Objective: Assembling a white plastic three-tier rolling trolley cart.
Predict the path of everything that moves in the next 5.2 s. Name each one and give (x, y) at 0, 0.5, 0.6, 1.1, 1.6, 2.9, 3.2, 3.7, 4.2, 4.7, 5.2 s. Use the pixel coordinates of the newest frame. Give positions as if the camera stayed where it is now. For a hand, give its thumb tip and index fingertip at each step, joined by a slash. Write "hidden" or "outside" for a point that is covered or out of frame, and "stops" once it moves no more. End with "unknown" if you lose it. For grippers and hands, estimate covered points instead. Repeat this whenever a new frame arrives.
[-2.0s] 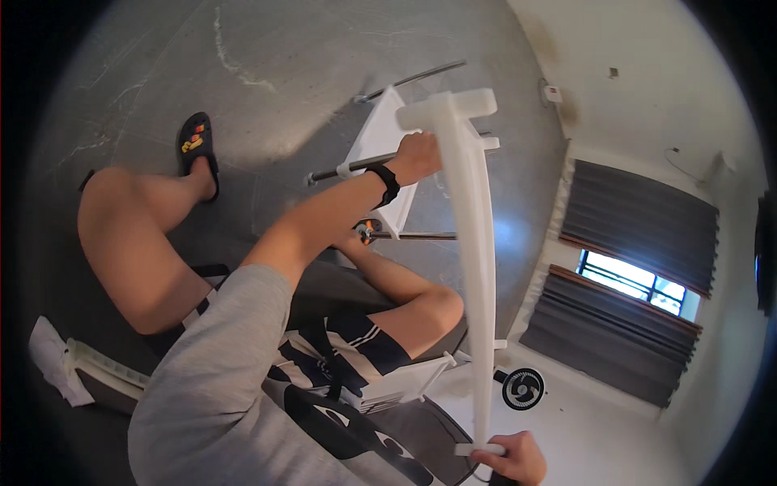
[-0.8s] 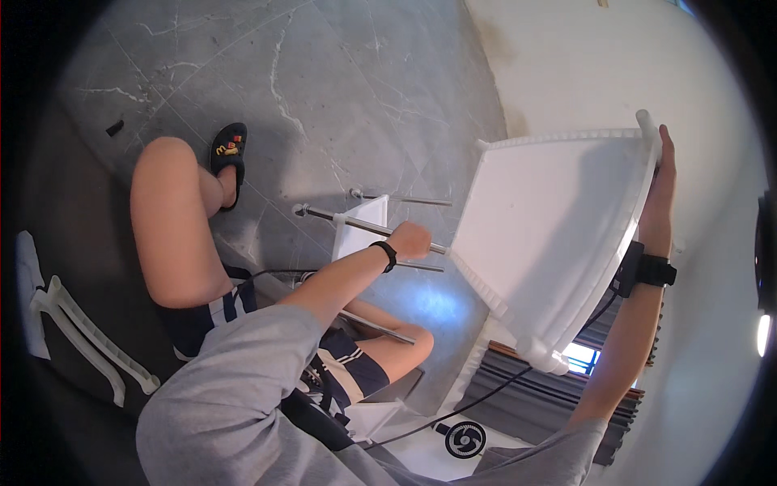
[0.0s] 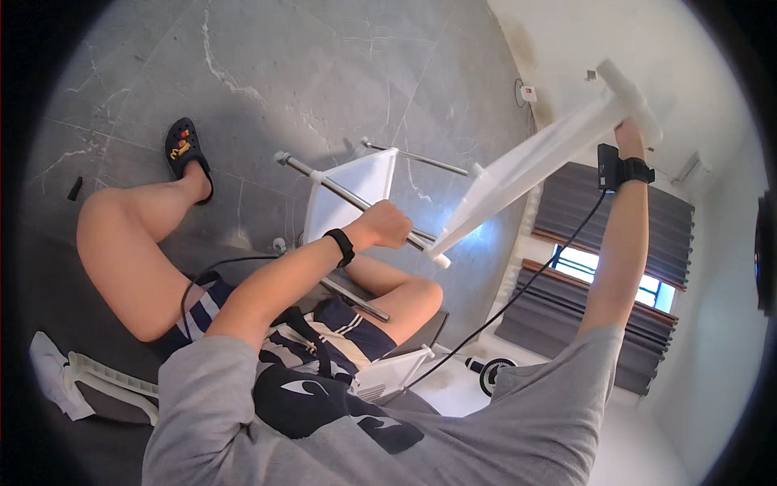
white plastic shelf tray: (534, 164) (516, 180) (513, 186) (505, 205) (482, 207) (395, 215) (389, 210) (364, 223) (397, 209) (415, 185) (400, 200)
white cart base with caster wheels: (346, 194) (362, 199) (362, 197) (372, 173) (359, 141) (344, 139) (334, 149) (317, 149) (336, 149) (329, 136) (339, 129)
chrome metal tube: (374, 215) (365, 220) (362, 220) (362, 187) (331, 172) (297, 172) (304, 177) (289, 183) (311, 184) (319, 172) (303, 170)
chrome metal tube: (350, 296) (354, 293) (354, 293) (324, 254) (305, 222) (288, 219) (313, 231) (310, 232) (306, 232) (315, 230) (291, 222)
left hand: (400, 234)/(394, 231) (381, 245)/(384, 238) (378, 244)/(381, 238) (366, 220)/(371, 215) (332, 204)/(333, 199) (300, 210)/(305, 204) (310, 204)/(314, 201) (289, 211)/(296, 208) (323, 213)/(325, 205) (335, 194)/(338, 187) (315, 201)/(316, 194)
right hand: (631, 87)/(621, 95) (591, 155)/(585, 165) (581, 174)/(577, 184) (577, 207)/(570, 217) (557, 219)/(549, 229) (398, 227)/(406, 207) (348, 352)/(353, 331) (331, 366)/(336, 348) (358, 267)/(385, 238) (371, 220)/(381, 210) (372, 241)/(380, 205)

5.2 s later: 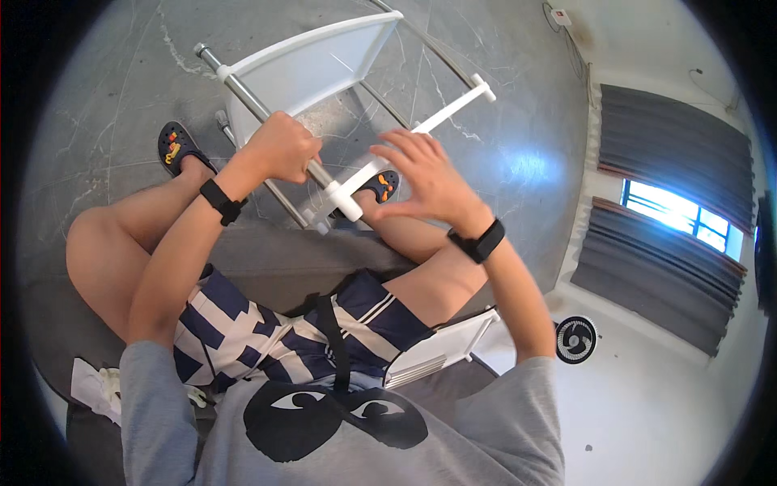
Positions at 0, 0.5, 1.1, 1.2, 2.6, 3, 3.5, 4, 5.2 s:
white plastic shelf tray: (413, 136) (397, 152) (389, 153) (389, 146) (442, 156) (508, 154) (500, 137) (469, 60) (411, 124)
white cart base with caster wheels: (310, 70) (308, 74) (308, 73) (300, 71) (302, 62) (279, 64) (281, 69) (302, 63) (305, 45)
chrome metal tube: (279, 131) (257, 139) (259, 151) (257, 159) (278, 171) (291, 156) (295, 150) (296, 114) (273, 127)
chrome metal tube: (279, 197) (282, 196) hidden hidden (297, 145) (284, 156) (264, 176) (323, 211) hidden
left hand: (305, 164)/(302, 155) (279, 168)/(279, 161) (279, 189)/(277, 177) (275, 196)/(271, 179) (321, 206)/(294, 187) (346, 192)/(312, 176) (344, 196)/(311, 169) (358, 144)/(310, 125) (315, 138)/(289, 145)
right hand: (381, 200)/(382, 149) (403, 142)/(428, 121) (402, 140)/(412, 125) (405, 137)/(412, 123) (501, 201)/(495, 192) (542, 240)/(543, 226) (547, 170)/(561, 143) (396, 167)/(420, 145) (368, 202)/(349, 227)

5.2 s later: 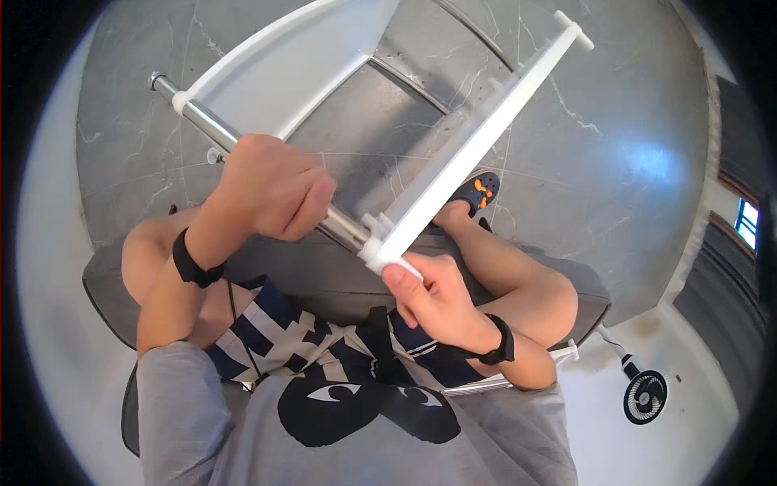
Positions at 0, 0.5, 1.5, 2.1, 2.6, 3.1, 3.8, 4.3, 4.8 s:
white plastic shelf tray: (467, 146) (466, 155) (452, 181) (482, 187) (658, 346) (593, 389) (642, 388) (671, 89) (154, 485)
white cart base with caster wheels: (291, 67) (285, 75) (252, 118) (261, 90) (286, 69) (299, 76) (311, 58) (266, 129) (209, 292)
chrome metal tube: (273, 179) (271, 180) (274, 239) (259, 184) (264, 120) (280, 127) (368, 136) (336, 198) (284, 325)
chrome metal tube: hidden hidden hidden (339, 189) (335, 172) (335, 183) (350, 187) (289, 274) (289, 274)
left hand: (326, 184)/(300, 194) (310, 190)/(291, 195) (348, 301)/(303, 252) (297, 215)/(260, 183) (271, 131)/(273, 110) (292, 145)/(283, 133) (396, 167)/(387, 147) unknown
right hand: (390, 267)/(378, 280) (379, 289)/(384, 300) (385, 310)/(408, 283) (504, 193)/(518, 190) (629, 446)/(640, 427) (558, 483)/(563, 476) outside unknown

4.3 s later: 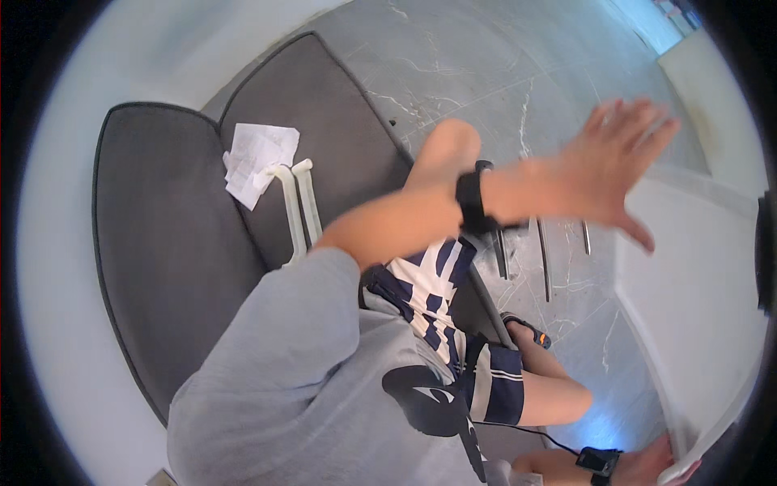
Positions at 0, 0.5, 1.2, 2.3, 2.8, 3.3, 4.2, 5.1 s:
white plastic shelf tray: (692, 304) (375, 100) (263, 224) (422, 298) stops
white cart base with caster wheels: (569, 198) (561, 213) (566, 195) (644, 253) (650, 253) (640, 268) (631, 299) (612, 264)
chrome metal tube: (545, 255) (545, 267) (534, 245) (584, 314) (551, 350) (519, 366) (585, 352) (582, 345)
chrome metal tube: (500, 253) (500, 253) (507, 245) (553, 300) hidden hidden (535, 390) (532, 368)
left hand: (647, 241)/(670, 125) (231, 2)/outside (226, 207)/(211, 198) (631, 309)/(631, 285) (596, 332)/(612, 330) (550, 365)/(572, 361) (572, 361)/(587, 328) (556, 337)/(571, 307)

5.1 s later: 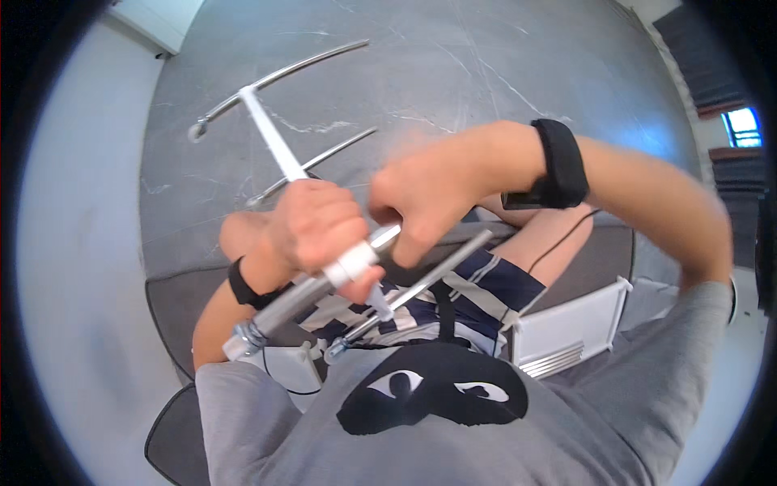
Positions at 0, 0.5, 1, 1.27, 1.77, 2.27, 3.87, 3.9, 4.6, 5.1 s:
white cart base with caster wheels: (297, 182) (298, 126) (354, 149) (400, 174) (404, 189) (394, 192) (375, 133) (370, 139) (392, 91) (401, 121)
chrome metal tube: (431, 209) (504, 141) (483, 185) (437, 96) (651, 239) (564, 331) hidden hidden hidden hidden
chrome metal tube: (437, 271) (453, 224) (479, 245) (520, 234) (530, 259) (491, 245) (488, 175) (483, 175) (512, 182) (527, 227)
left hand: (373, 261)/(343, 236) (411, 240)/(362, 213) (385, 258)/(335, 217) (375, 196)/(322, 161) (349, 224)/(317, 185) (364, 177)/(323, 166) (325, 36)/(334, 29) (325, 47)/(334, 43) (441, 206)/(426, 152) (425, 229)/(415, 215)
right hand: (403, 252)/(430, 230) (419, 174)/(442, 175) (453, 212)/(477, 197) (454, 85)/(468, 84) (648, 222)/(660, 213) (570, 331)/(583, 330) (436, 211)/(453, 196) (434, 208)/(451, 193) (458, 204)/(476, 195) (472, 249)/(501, 237)

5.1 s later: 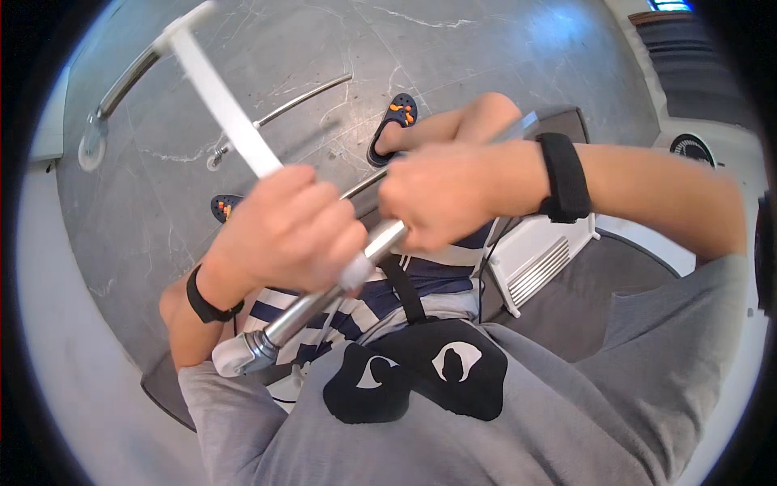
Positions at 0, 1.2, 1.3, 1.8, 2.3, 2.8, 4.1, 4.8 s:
white cart base with caster wheels: (249, 140) (245, 154) (256, 150) (293, 161) (266, 161) (217, 174) (202, 128) (241, 113)
chrome metal tube: (449, 182) (551, 103) (593, 125) (544, 260) hidden hidden hidden hidden
left hand: (333, 243)/(312, 239) (314, 231)/(273, 228) (310, 223)/(266, 221) (297, 214)/(273, 207) (260, 195)/(236, 188) (162, 157)/(150, 162) (88, 149)/(85, 138) (318, 172)/(288, 142)
right hand: (396, 236)/(423, 207) (523, 101)/(533, 95) (571, 130)/(581, 122) (549, 245)/(563, 244) (504, 246)/(507, 242) (494, 259)/(497, 251) (350, 167)/(363, 145) (333, 145)/(349, 125)

